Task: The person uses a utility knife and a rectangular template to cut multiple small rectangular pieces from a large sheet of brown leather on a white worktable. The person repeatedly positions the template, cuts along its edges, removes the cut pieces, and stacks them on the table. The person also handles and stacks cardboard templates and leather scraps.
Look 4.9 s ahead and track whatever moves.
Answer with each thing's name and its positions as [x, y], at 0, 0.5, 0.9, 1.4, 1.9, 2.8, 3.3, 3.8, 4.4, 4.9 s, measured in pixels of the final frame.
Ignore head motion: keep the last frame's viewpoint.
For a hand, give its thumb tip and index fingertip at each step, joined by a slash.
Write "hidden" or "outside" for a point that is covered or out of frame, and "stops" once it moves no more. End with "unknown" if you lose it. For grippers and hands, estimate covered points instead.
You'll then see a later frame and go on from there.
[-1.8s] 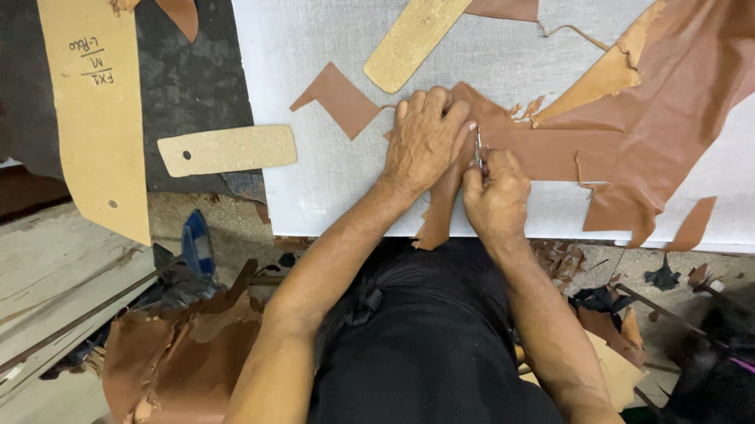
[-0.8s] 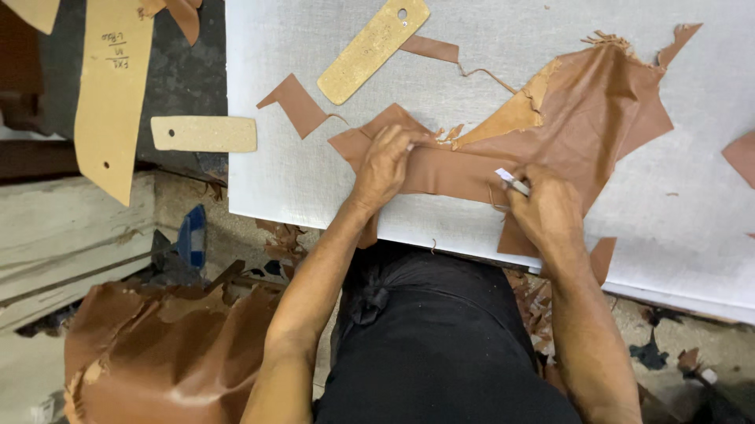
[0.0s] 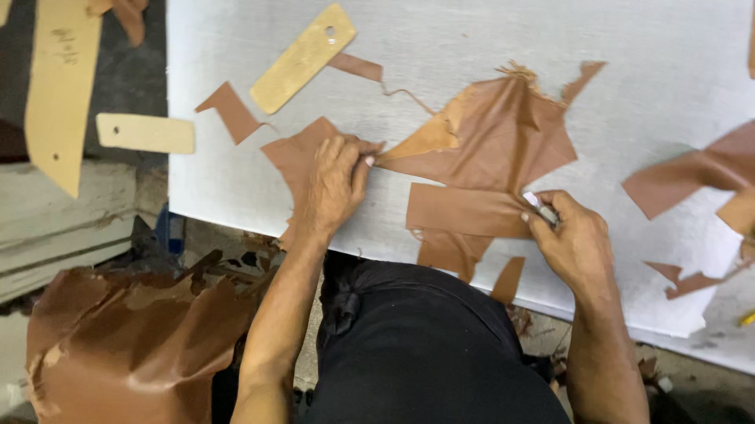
metal utility knife: [541, 208] [530, 199] [461, 162] [753, 146] [621, 260] [564, 201] hidden hidden [555, 140] [609, 6]
irregular brown leather sheet: [484, 147] [471, 155] [455, 154] [458, 164] [468, 152] [461, 148] [483, 154] stops
rectangular brown leather piece: [468, 211] [549, 202] [553, 199] [553, 199] [553, 199] [520, 201] [502, 194] [509, 195] [493, 151] outside
rectangular brown leather piece: [694, 172] [694, 172] [694, 172] [657, 175] [551, 246] [509, 202] [492, 193] [499, 194] [489, 156] outside
left hand: [374, 163]/[377, 155] [465, 241]/[458, 225] [403, 242]/[396, 235] [422, 204]/[399, 195] [532, 255]/[532, 239] [476, 196]/[479, 164] [505, 175]/[494, 170] [512, 175]/[509, 167] [496, 153]/[519, 110] outside
right hand: [531, 215]/[541, 198] [529, 198]/[536, 190] [473, 163]/[477, 154] [722, 156]/[754, 148] [583, 240]/[599, 235] [561, 204]/[567, 193] unknown

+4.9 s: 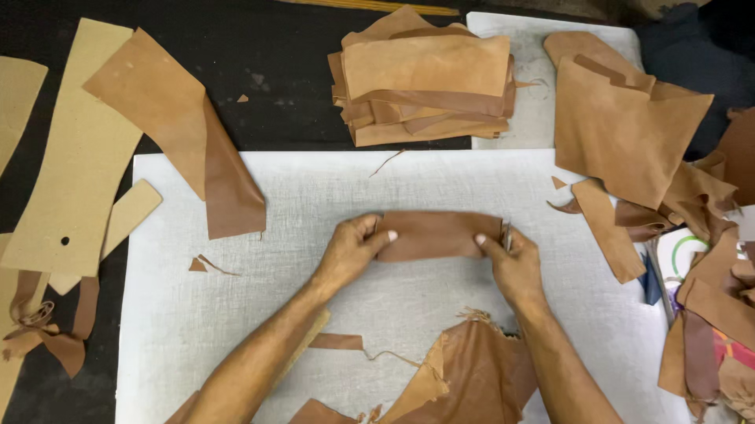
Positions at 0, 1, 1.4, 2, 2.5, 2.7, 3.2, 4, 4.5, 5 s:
metal utility knife: [506, 237] [593, 372] [573, 356] [562, 342] [584, 336] [586, 322] [584, 330] [515, 346] outside outside
yellow rectangular template with hole: [304, 342] hidden hidden hidden [271, 325] [283, 323] [260, 306] [245, 329] stops
irregular brown leather sheet: [466, 377] [466, 377] [466, 377] [466, 377] [466, 377] [466, 377] [466, 377] [459, 375] [470, 403] outside
rectangular brown leather piece: [439, 236] [513, 162] [557, 118] [557, 118] hidden hidden hidden hidden hidden hidden
rectangular brown leather piece: [439, 236] [514, 161] [557, 118] [557, 118] hidden hidden hidden hidden hidden hidden
right hand: [481, 237]/[480, 232] [594, 367]/[598, 368] [577, 350]/[583, 353] [565, 342]/[571, 341] [586, 341]/[589, 335] [589, 334]/[587, 327] [590, 335]/[590, 330] [504, 349]/[507, 344] outside outside

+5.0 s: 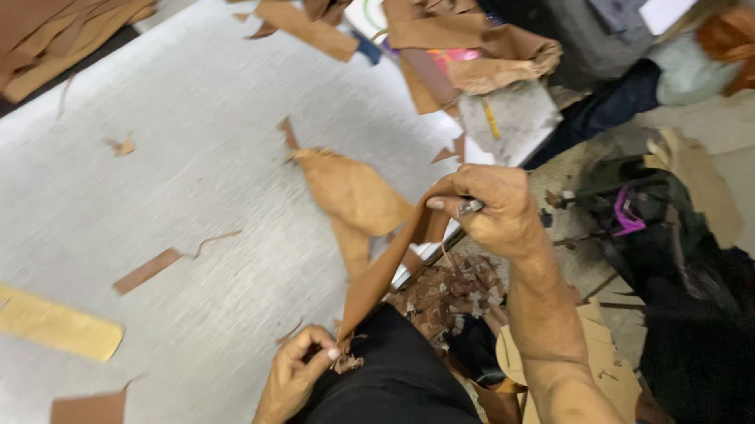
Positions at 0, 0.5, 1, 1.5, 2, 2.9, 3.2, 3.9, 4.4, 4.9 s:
metal utility knife: [470, 206] [291, 233] [294, 205] [302, 210] [317, 203] [367, 236] [360, 258] [345, 233] [211, 284] [316, 199]
yellow rectangular template with hole: [57, 323] [57, 323] [57, 323] [57, 323] [57, 323] [47, 294] [67, 267] [245, 273] stops
irregular brown leather sheet: [366, 230] [280, 260] [268, 253] [277, 239] [284, 239] [289, 242] stops
left hand: [339, 349]/[334, 350] [182, 403]/[159, 399] [184, 375]/[158, 389] [282, 305]/[235, 282] [328, 287]/[279, 250] [144, 274]/[71, 286] [92, 294]/[87, 279] [326, 291]/[276, 262] [313, 287]/[260, 274] [304, 281]/[259, 264]
right hand: [442, 199]/[446, 190] [288, 238]/[288, 230] [293, 208]/[290, 200] [303, 207]/[296, 200] [316, 196]/[302, 186] [366, 237]/[371, 235] [356, 249]/[362, 249] [355, 237]/[340, 226] [238, 276]/[211, 275] [337, 195]/[321, 192]

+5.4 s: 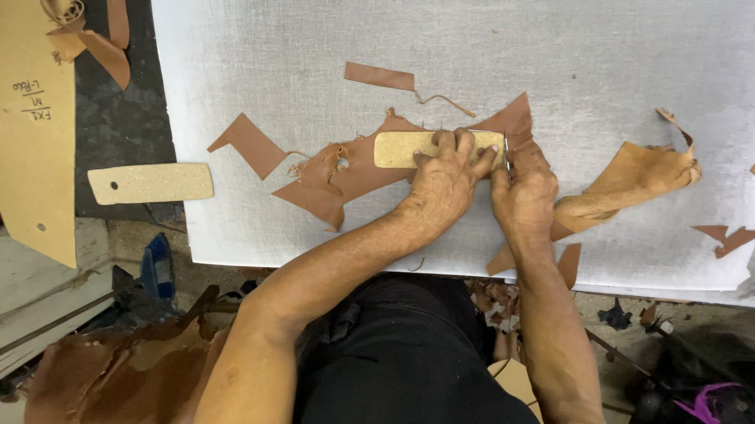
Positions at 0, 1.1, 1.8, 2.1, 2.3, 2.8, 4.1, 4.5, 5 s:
metal utility knife: [507, 155] [403, 205] [534, 176] [480, 173] [448, 145] [650, 133] [613, 317] [502, 181] [528, 156]
yellow rectangular template with hole: [439, 151] [461, 152] [453, 151] [357, 79] [282, 87] stops
irregular brown leather sheet: [507, 171] [507, 171] [507, 171] [507, 171] [479, 152] [524, 175] [539, 281] [452, 139] [462, 137]
small rectangular brown leather piece: hidden hidden hidden [429, 142] [401, 142] [587, 150] hidden hidden hidden
left hand: [461, 182]/[491, 143] [456, 148]/[474, 146] [403, 154]/[465, 146] [344, 124]/[359, 92] [365, 152]/[348, 123] [354, 158]/[338, 156] [511, 305]/[511, 291] [340, 207]/[337, 204] [406, 172]/[386, 156]
right hand: [503, 171]/[509, 164] [408, 219]/[409, 206] [557, 197]/[544, 169] [483, 178]/[487, 144] [441, 150]/[454, 126] [622, 137]/[623, 139] [581, 300]/[588, 287] [505, 170]/[487, 143] [507, 165]/[519, 176]

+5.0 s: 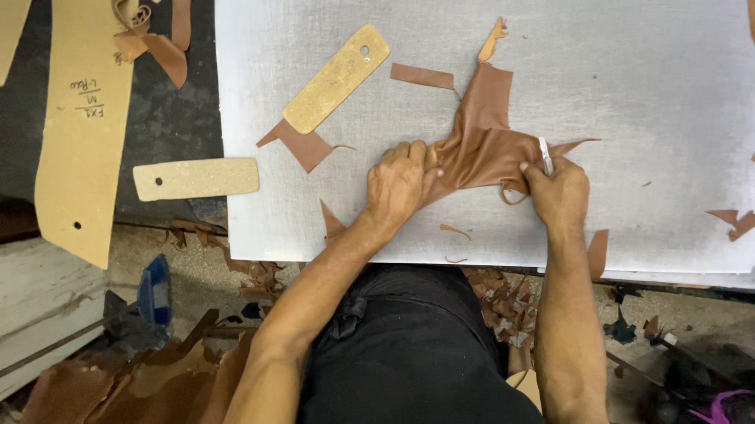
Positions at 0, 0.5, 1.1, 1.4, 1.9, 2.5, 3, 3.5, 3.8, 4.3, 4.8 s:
metal utility knife: [546, 157] [548, 239] [547, 252] [530, 236] [540, 199] [553, 150] [563, 144] [601, 124] [562, 154] [545, 165] [552, 164]
irregular brown leather sheet: [484, 141] [495, 168] [455, 215] [460, 215] [529, 263] [450, 189] [448, 182] [445, 182] [453, 182] [455, 159] [449, 156]
left hand: [438, 170]/[418, 156] [453, 186]/[427, 164] [421, 239]/[391, 207] [436, 162]/[422, 127] [487, 271]/[477, 262] [445, 209]/[426, 159] [510, 233]/[496, 161] [517, 224]/[497, 159] [404, 150]/[378, 127] [409, 87]/[394, 90] [408, 229]/[408, 213]
right hand: [527, 166]/[538, 176] [540, 249]/[546, 245] [530, 257]/[552, 233] [526, 237]/[538, 221] [603, 202]/[607, 194] [560, 154]/[556, 142] [562, 144]/[587, 119] [577, 130]/[587, 120] [551, 163]/[565, 170] [540, 170]/[549, 173] [542, 167]/[553, 172]

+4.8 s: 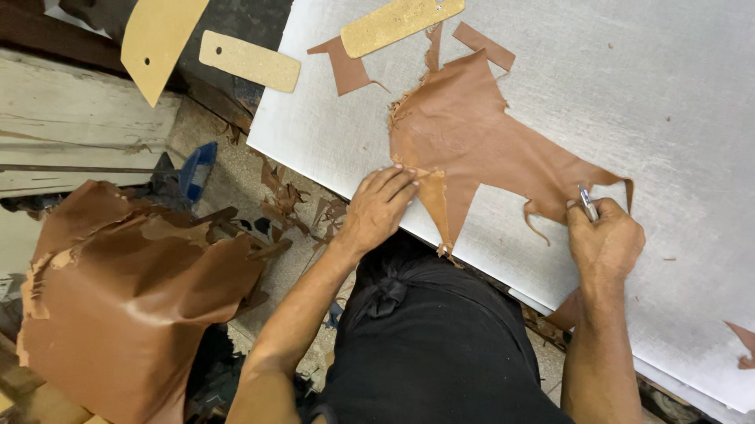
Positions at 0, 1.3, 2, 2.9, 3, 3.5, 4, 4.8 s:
metal utility knife: [587, 205] [640, 224] [644, 259] [578, 238] [618, 227] [491, 149] [630, 211] [559, 278]
yellow rectangular template with hole: [401, 21] [401, 21] [520, 172] [527, 177] [526, 176] [524, 176] [524, 176] [531, 182]
irregular brown leather sheet: [478, 141] [493, 149] [467, 125] stops
left hand: [410, 196]/[417, 181] [451, 120]/[452, 80] [499, 183]/[521, 164] [498, 250]/[503, 187] [499, 260]/[509, 197] [514, 253]/[510, 190] [511, 238]/[525, 196] [516, 198]/[560, 201]
right hand: [575, 203]/[585, 213] [620, 222]/[628, 240] [627, 250]/[625, 266] [570, 233]/[592, 219] [607, 231]/[624, 216] [514, 167]/[504, 146] [658, 227]/[645, 208] [552, 293]/[562, 288]

